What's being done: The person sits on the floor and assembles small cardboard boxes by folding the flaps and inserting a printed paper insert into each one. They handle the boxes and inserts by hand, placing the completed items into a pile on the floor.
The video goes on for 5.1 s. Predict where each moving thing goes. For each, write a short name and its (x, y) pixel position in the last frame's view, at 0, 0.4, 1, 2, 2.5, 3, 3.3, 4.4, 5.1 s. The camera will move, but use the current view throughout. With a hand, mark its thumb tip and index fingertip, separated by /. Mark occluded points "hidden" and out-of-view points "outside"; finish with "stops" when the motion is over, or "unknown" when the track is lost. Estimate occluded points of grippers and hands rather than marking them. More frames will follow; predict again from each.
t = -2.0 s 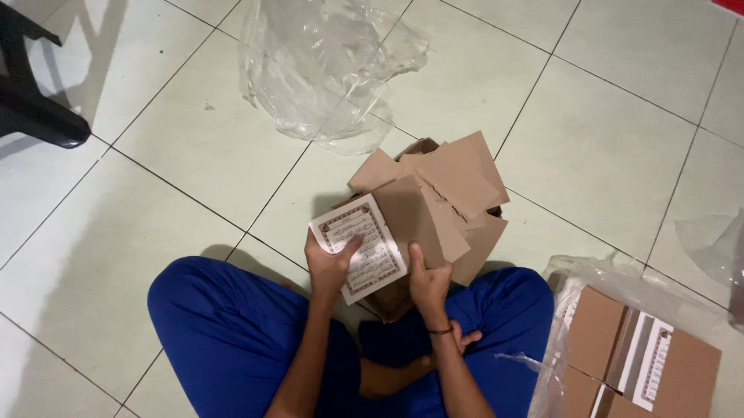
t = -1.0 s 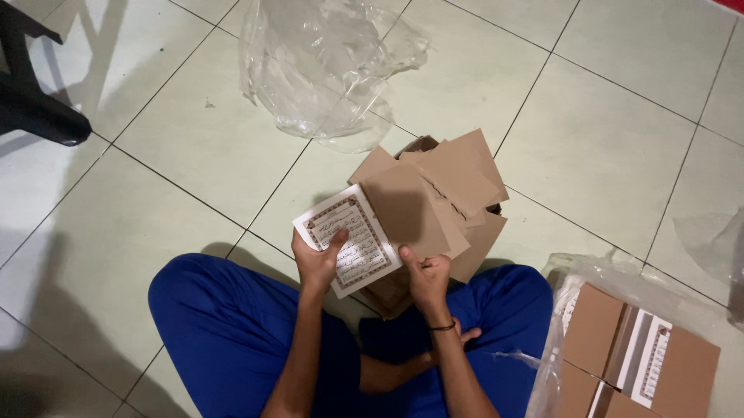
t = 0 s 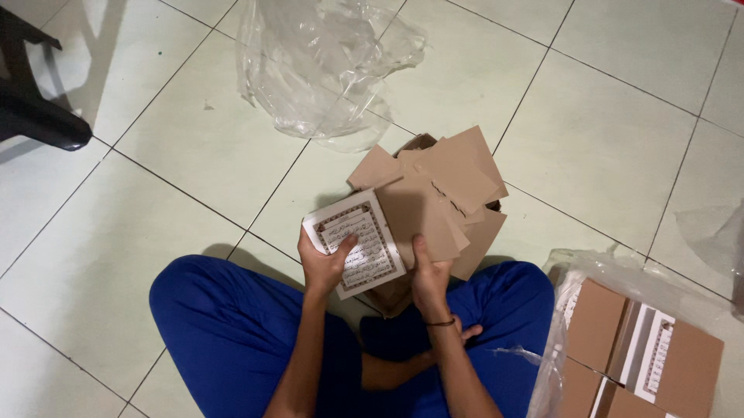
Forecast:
white printed booklet with ornate border: (355, 244) (357, 243) (366, 262) (369, 239) (333, 254) (360, 232) (368, 249) (357, 256) (365, 260)
brown folded paper cover: (414, 221) (420, 218) (425, 223) (405, 232) (373, 229) (394, 232) (413, 227) (411, 244) (414, 256)
left hand: (359, 247)/(334, 226) (360, 248)/(336, 228) (371, 268)/(341, 241) (372, 259)/(340, 215) (333, 239)/(324, 229) (350, 247)/(349, 250) (353, 248)/(344, 238) (358, 245)/(341, 237) (364, 258)/(348, 244)
right hand: (420, 241)/(430, 236) (422, 235)/(423, 235) (421, 234)/(418, 236) (415, 265)/(416, 241) (372, 270)/(378, 267) (366, 279)/(399, 234) (402, 259)/(409, 274) (418, 250)/(414, 262) (424, 242)/(420, 257)

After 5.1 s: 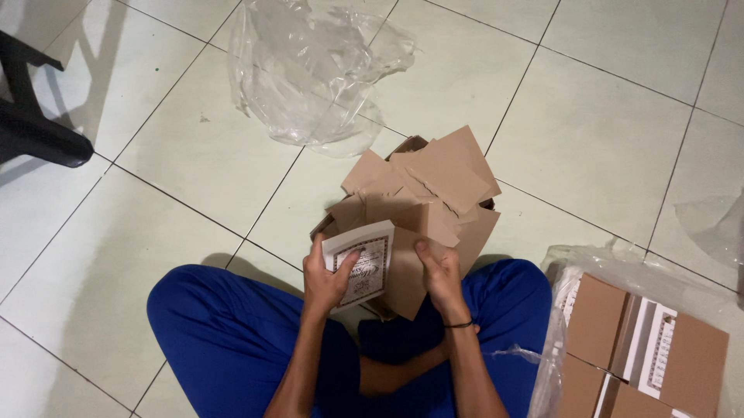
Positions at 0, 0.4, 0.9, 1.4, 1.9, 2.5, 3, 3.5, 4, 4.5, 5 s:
white printed booklet with ornate border: (359, 264) (357, 267) (357, 269) (347, 258) (349, 259) (347, 260) (343, 255) (341, 254) (341, 252) (337, 253) (330, 250)
brown folded paper cover: (407, 258) (408, 264) (408, 267) (402, 248) (409, 248) (411, 247) (410, 239) (398, 232) (401, 228) (397, 217) (398, 211)
left hand: (359, 261)/(342, 249) (359, 261)/(343, 251) (357, 257)/(343, 248) (348, 249)/(333, 248) (350, 248)/(335, 245) (345, 249)/(330, 244) (340, 246)/(324, 249) (334, 244)/(319, 253) (330, 246)/(315, 248) (330, 250)/(315, 259) (316, 249)/(303, 258)
right hand: (417, 243)/(413, 258) (420, 245)/(416, 254) (422, 244)/(419, 253) (400, 260)/(404, 268) (415, 253)/(409, 266) (414, 246)/(408, 254) (407, 251)/(408, 262) (410, 253)/(408, 273) (412, 248)/(406, 257) (411, 240)/(403, 251) (418, 246)/(408, 252)

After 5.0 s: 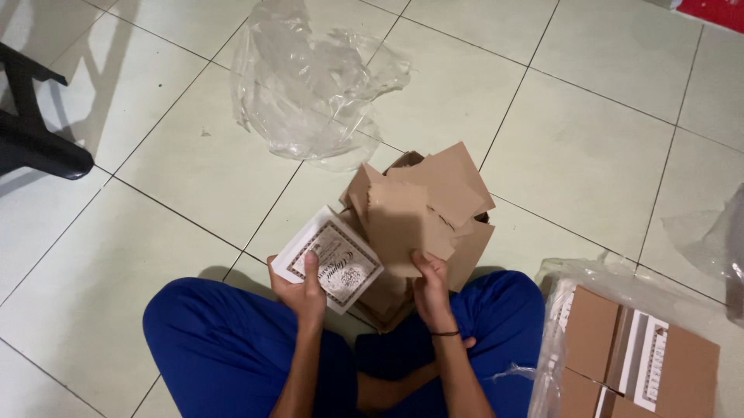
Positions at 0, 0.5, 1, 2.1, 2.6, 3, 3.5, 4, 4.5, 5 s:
white printed booklet with ornate border: (329, 260) (333, 261) (335, 260) (332, 258) (332, 258) (349, 257) (352, 256) (396, 278) outside outside
brown folded paper cover: (395, 223) (398, 227) (397, 223) (402, 218) (398, 217) (406, 220) (421, 218) stops
left hand: (315, 259)/(302, 268) (320, 258)/(307, 268) (321, 260)/(307, 271) (320, 261)/(306, 271) (308, 264)/(294, 271) (315, 260)/(297, 262) (318, 259)/(296, 260) (336, 277)/(317, 265) outside/(561, 416) outside
right hand: (415, 256)/(405, 263) (401, 252)/(399, 273) (407, 250)/(404, 253) (397, 254)/(404, 245) (393, 258)/(391, 273) (395, 253)/(391, 269) (409, 266)/(388, 288) (419, 287)/(420, 278) outside outside

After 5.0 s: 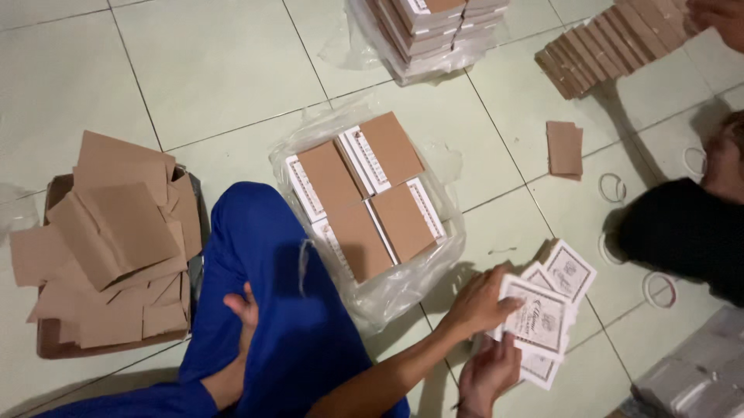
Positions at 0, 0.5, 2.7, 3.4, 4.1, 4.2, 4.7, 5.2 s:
white printed booklet with ornate border: (532, 318) (481, 277) hidden hidden hidden hidden hidden hidden
white printed booklet with ornate border: (425, 209) (425, 209) (136, 238) (162, 242) (116, 303) (110, 308) (114, 311) (137, 296)
brown folded paper cover: (402, 221) (402, 221) (159, 254) (130, 268) (108, 290) (98, 293) (111, 290) (197, 259)
left hand: (520, 307)/(512, 277) (284, 220)/(283, 215) (85, 321)/(73, 276) (99, 280)/(47, 295) (102, 307)/(92, 306) (102, 309)/(94, 310) (81, 310)/(83, 311) (94, 307)/(91, 303)
right hand: (508, 340)/(509, 344) (342, 232)/(356, 205) (144, 238)/(147, 234) (159, 264)/(156, 262) (117, 323)/(137, 321) (87, 330)/(81, 328) (126, 324)/(119, 284) (174, 267)/(167, 255)

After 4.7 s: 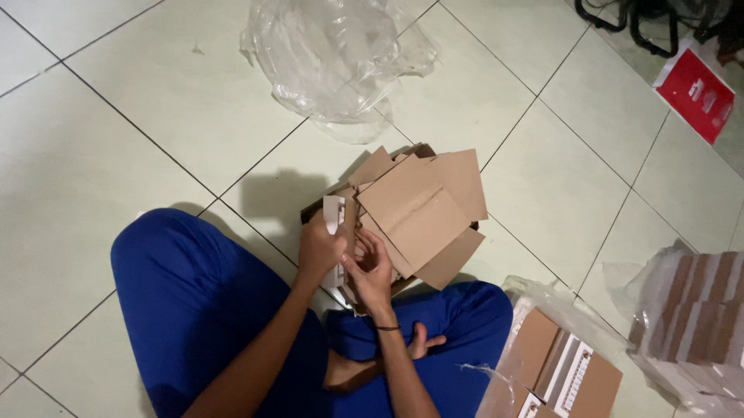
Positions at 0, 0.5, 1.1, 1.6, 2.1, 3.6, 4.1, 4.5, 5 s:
white printed booklet with ornate border: (335, 238) (361, 257) (358, 249) (360, 250) (361, 252) (348, 254) (354, 252) (347, 228) (351, 234)
brown folded paper cover: (350, 226) (392, 268) (407, 274) (406, 275) (410, 276) (406, 262) (410, 269) (403, 225) (407, 228)
left hand: (343, 229)/(337, 225) (370, 254)/(359, 239) (371, 239)/(350, 228) (367, 240)/(348, 231) (368, 240)/(350, 230) (356, 240)/(340, 226) (356, 238)/(344, 214) (342, 219)/(326, 208) (347, 222)/(334, 216)
right hand: (340, 263)/(364, 235) (397, 269)/(403, 257) (426, 255)/(417, 254) (426, 254)/(417, 261) (428, 255)/(419, 259) (411, 263)/(408, 260) (415, 266)/(410, 268) (408, 275)/(404, 290) (400, 266)/(398, 274)

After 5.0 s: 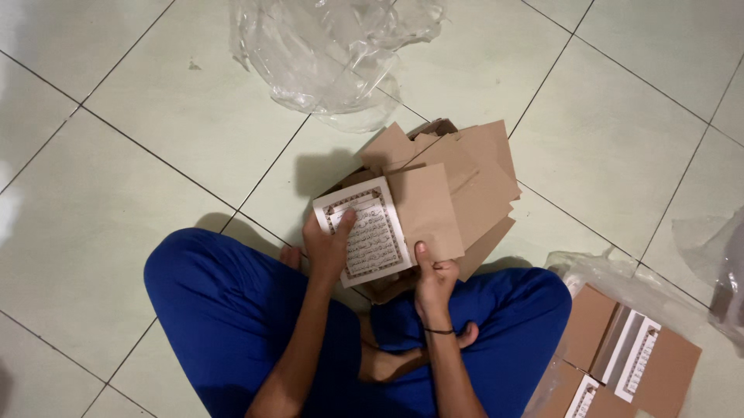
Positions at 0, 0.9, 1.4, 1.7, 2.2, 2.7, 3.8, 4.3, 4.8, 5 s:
white printed booklet with ornate border: (363, 231) (359, 232) (361, 232) (361, 232) (360, 232) (372, 238) (388, 262) (378, 262) (379, 260) (376, 253)
brown folded paper cover: (425, 214) (420, 206) (423, 206) (425, 206) (423, 218) (440, 222) (451, 270) (442, 268) stops
left hand: (356, 221)/(344, 215) (365, 215)/(329, 208) (361, 222)/(335, 209) (360, 222)/(338, 209) (359, 223)/(338, 206) (373, 232)/(357, 218) (392, 259)/(381, 237) (385, 259)/(374, 233) (383, 260)/(375, 235) (382, 252)/(370, 221)
right hand: (424, 254)/(422, 263) (420, 255)/(417, 266) (419, 254)/(417, 260) (418, 254)/(417, 256) (411, 253)/(415, 253) (435, 240)/(455, 233) (452, 267)/(454, 258) (455, 261)/(455, 256) (445, 267)/(449, 244) (449, 255)/(448, 242)

